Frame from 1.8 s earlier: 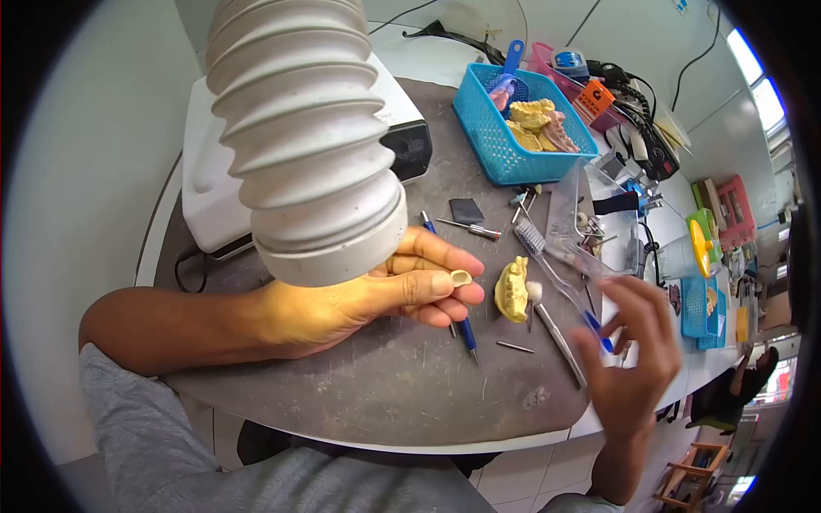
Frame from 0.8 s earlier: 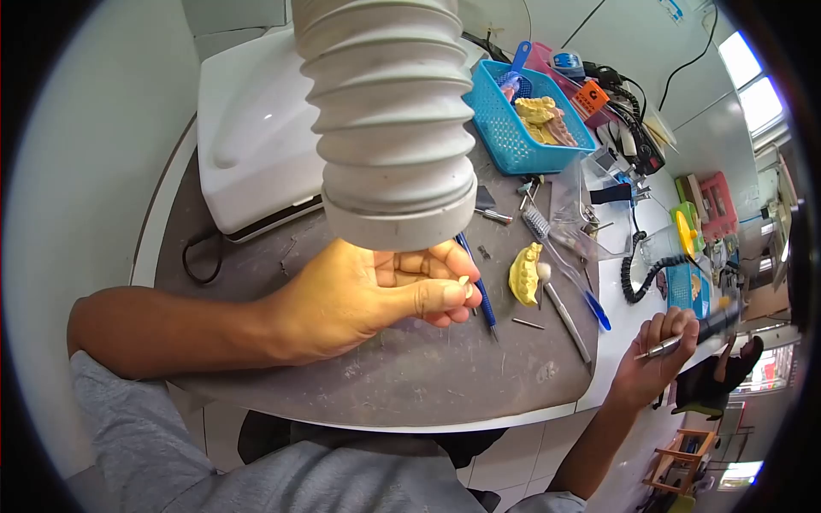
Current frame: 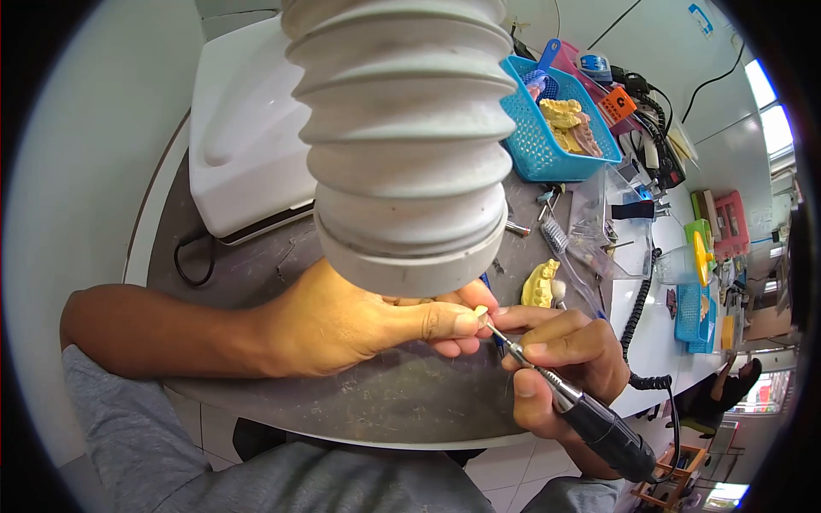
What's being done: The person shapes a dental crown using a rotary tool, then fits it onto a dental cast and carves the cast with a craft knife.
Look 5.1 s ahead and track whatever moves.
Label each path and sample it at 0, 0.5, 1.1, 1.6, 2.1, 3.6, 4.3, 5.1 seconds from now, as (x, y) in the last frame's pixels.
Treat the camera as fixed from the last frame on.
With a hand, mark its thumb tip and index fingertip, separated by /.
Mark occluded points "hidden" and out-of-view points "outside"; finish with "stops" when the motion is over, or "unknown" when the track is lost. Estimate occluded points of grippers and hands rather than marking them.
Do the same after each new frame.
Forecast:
black and silver rotary handpiece: (586, 414) (581, 408) (767, 300) (700, 165) (684, 159) (597, 403) (585, 402) (585, 402)
left hand: (479, 315)/(484, 300) (473, 313)/(480, 302) (472, 331)/(475, 305) (473, 317)/(482, 307) (474, 318)/(485, 298) (468, 299)/(482, 292) (481, 307)/(490, 293) (480, 310)/(491, 299)
right hand: (510, 380)/(541, 347) (503, 371)/(527, 342) (772, 226)/(758, 206) (678, 159)/(682, 167) (666, 156)/(670, 165) (515, 361)/(545, 333) (503, 360)/(530, 336) (504, 360)/(534, 336)

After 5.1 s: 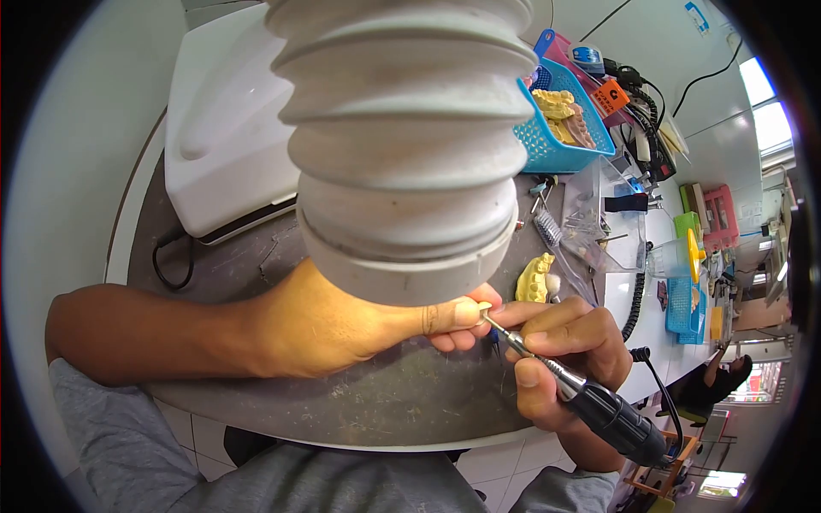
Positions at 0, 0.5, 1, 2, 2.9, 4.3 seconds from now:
small ivory dental crown: (484, 308) (485, 309) (483, 308) (481, 307) (471, 329) hidden
black and silver rotary handpiece: (594, 403) (593, 404) (592, 404) (586, 408) (670, 390) (637, 312)
left hand: (480, 308)/(489, 296) (476, 307)/(487, 297) (478, 312)/(483, 300) (475, 308)/(484, 292) (471, 342)/(473, 311) (412, 294)/(427, 277)
right hand: (504, 358)/(535, 334) (507, 361)/(533, 335) (509, 360)/(535, 334) (508, 374)/(535, 338) (649, 363)/(631, 345) (536, 343)/(580, 266)

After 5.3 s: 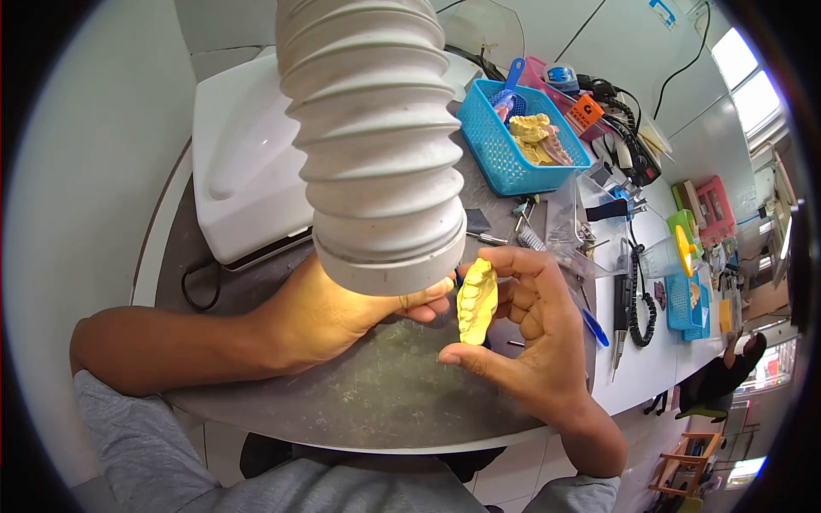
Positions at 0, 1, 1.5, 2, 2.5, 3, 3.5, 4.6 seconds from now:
yellow dental cast: (476, 301) (463, 311) (461, 313) (458, 312) (455, 315) (456, 318) (456, 321) (467, 313)
left hand: (444, 274)/(444, 271) (433, 295)/(435, 258) (438, 297)/(438, 262) (435, 294)/(435, 262) (440, 297)/(440, 265) (434, 296)/(436, 264) (435, 297)/(438, 284) (456, 324)/(457, 303)
right hand: (442, 353)/(484, 250) (448, 345)/(461, 262) (445, 351)/(463, 262) (451, 354)/(464, 256) (446, 358)/(463, 262) (440, 365)/(464, 261) (436, 360)/(460, 254) (438, 354)/(475, 296)

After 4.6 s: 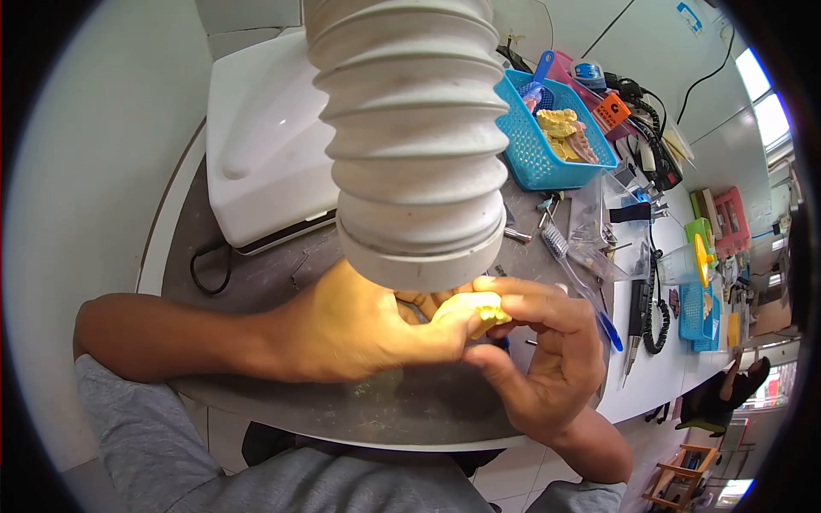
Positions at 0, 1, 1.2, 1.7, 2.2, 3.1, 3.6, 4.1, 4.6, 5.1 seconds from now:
yellow dental cast: (489, 310) (487, 334) (469, 336) (462, 336) (462, 342) (463, 343) (464, 341) (461, 329) (466, 325) (465, 322)
left hand: (480, 322)/(481, 300) (448, 328)/(480, 302) (447, 333)/(472, 312) (482, 294)/(467, 347) (475, 306)/(467, 361) (477, 304)/(468, 360) (475, 305)/(467, 363) (465, 308)/(467, 301) (473, 278)/(468, 279) (449, 289)/(456, 283)
right hand: (458, 352)/(502, 294) (485, 346)/(497, 324) (482, 344)/(495, 321) (477, 345)/(490, 285) (482, 349)/(484, 290) (484, 337)/(482, 286) (483, 343)/(485, 285) (482, 329)/(490, 276) (473, 340)/(488, 267) (476, 342)/(497, 264)

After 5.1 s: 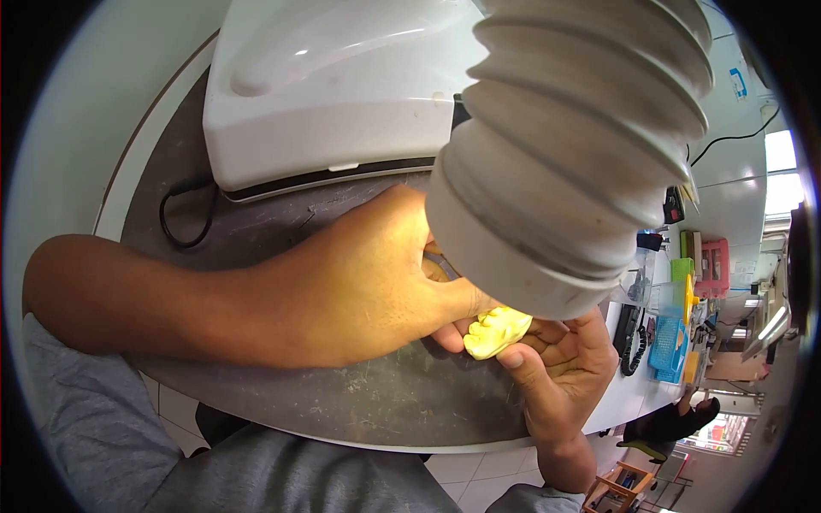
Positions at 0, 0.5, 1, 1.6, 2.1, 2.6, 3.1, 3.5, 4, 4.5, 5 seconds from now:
left hand: (510, 295)/(506, 285) (525, 300)/(508, 311) (515, 301)/(498, 313) (502, 312)/(484, 307) (521, 315)/(510, 279) (509, 293)/(494, 277) (500, 300)/(484, 271) (489, 301)/(488, 266) (517, 303)/(508, 282) (502, 304)/(490, 301) (496, 318)/(479, 310)
right hand: (496, 347)/(533, 267) (496, 352)/(539, 270) (499, 352)/(546, 268) (502, 352)/(541, 273) (493, 354)/(535, 273) (491, 360)/(536, 276) (488, 361)/(526, 277) (489, 359)/(528, 282) (497, 363)/(541, 290) (503, 365)/(540, 292) (490, 374)/(535, 294)

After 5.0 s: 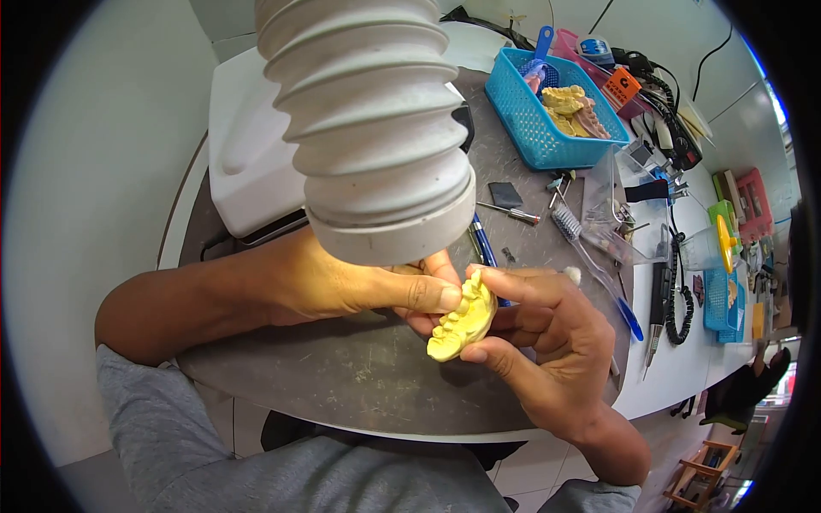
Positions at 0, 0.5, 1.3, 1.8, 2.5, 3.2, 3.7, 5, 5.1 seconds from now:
yellow dental cast: (464, 319) (460, 321) (470, 320) (449, 295) (455, 293) (461, 292) (467, 288) (484, 294) (484, 296)
left hand: (451, 295)/(446, 293) (449, 293)/(448, 298) (461, 298)/(480, 285) (452, 310)/(462, 265) (445, 324)/(462, 291) (456, 316)/(473, 273) (445, 303)/(459, 247) (455, 291)/(456, 273) (453, 293)/(455, 275)
right hand: (468, 351)/(487, 267) (459, 359)/(484, 267) (471, 350)/(506, 275) (471, 331)/(496, 278) (474, 332)/(484, 314) (479, 319)/(490, 281) (492, 307)/(494, 273) (473, 320)/(503, 260) (471, 322)/(504, 261)

